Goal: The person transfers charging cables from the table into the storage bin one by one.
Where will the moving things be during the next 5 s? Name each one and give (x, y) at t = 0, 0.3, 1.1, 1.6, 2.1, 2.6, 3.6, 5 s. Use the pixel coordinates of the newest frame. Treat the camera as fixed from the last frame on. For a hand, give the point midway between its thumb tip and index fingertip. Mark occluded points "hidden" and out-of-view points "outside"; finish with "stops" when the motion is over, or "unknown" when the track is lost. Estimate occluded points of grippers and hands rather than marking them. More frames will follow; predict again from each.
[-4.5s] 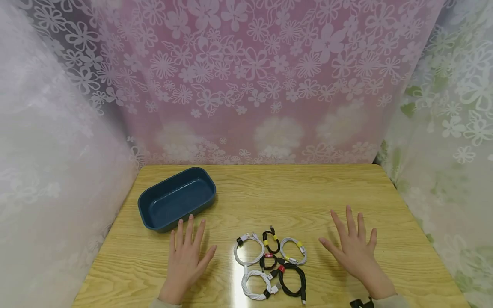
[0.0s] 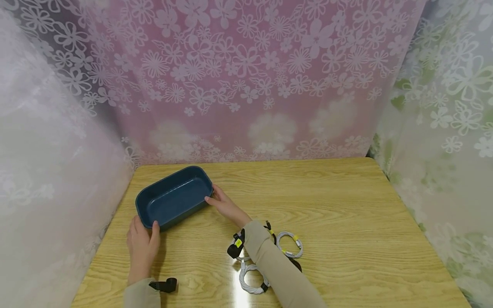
dark blue plastic storage bin: (175, 198) (177, 198) (188, 198) (197, 197) (208, 196) (220, 194) (248, 193) (253, 194)
right hand: (215, 189) (217, 190) (230, 192) (238, 193) (247, 195) (260, 197) (290, 200) (292, 194)

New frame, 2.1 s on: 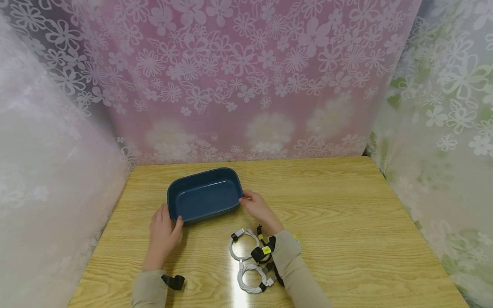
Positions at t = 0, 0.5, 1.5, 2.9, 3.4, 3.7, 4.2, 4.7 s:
dark blue plastic storage bin: (205, 196) (217, 194) (246, 193) (251, 194) stops
left hand: (179, 210) (191, 207) (219, 201) (221, 193) (223, 190) (223, 189) (222, 191) (221, 195)
right hand: (245, 195) (257, 196) (288, 199) (290, 194) (292, 195) (283, 198) (258, 224) (256, 233)

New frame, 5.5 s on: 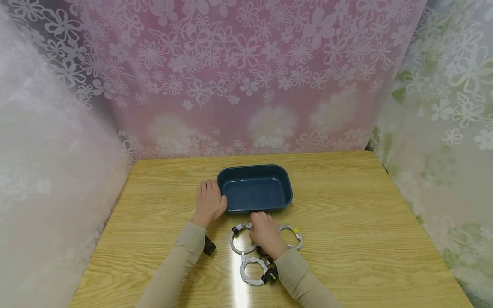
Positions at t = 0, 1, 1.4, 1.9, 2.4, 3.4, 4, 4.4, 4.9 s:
thin white coiled cable with black tie: (243, 238) (246, 221) (247, 203) (246, 196) (241, 198) (236, 201) stops
right hand: (263, 226) (262, 207) (261, 195) (261, 191) (261, 197) (253, 197) (250, 197) (251, 197) (255, 192)

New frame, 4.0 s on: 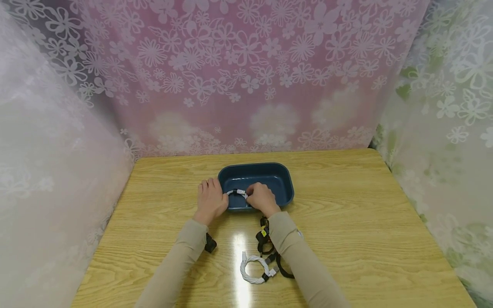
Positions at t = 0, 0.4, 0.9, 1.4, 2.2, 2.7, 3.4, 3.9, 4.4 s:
white coiled cable with yellow ties: (289, 236) (289, 236) (289, 236) (289, 236) (289, 236) (288, 237) (289, 234) (287, 227) (280, 216)
right hand: (252, 196) (252, 195) (256, 191) (272, 196) (296, 222) (296, 228) (299, 225) (297, 217) (290, 206)

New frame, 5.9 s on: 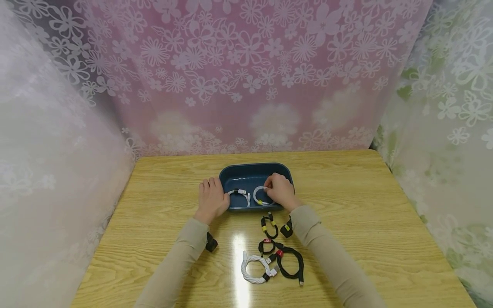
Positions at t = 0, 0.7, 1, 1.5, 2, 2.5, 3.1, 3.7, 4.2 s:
right hand: (270, 189) (266, 193) (265, 193) (265, 194) (267, 193) (262, 194) (265, 197) (281, 216) (291, 243)

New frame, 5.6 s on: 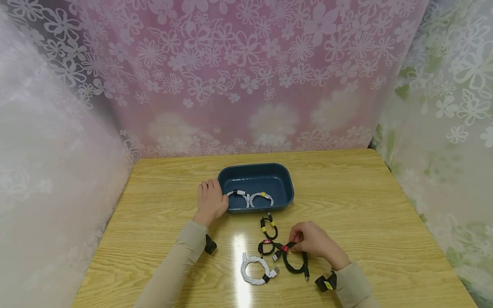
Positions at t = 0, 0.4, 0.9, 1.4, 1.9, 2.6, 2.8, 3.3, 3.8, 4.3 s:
large black coiled cable with red tie: (295, 258) (295, 253) (291, 240) (289, 227) (286, 207) (280, 191) stops
right hand: (296, 245) (297, 240) (296, 229) (294, 218) (292, 199) (287, 185) (286, 182) stops

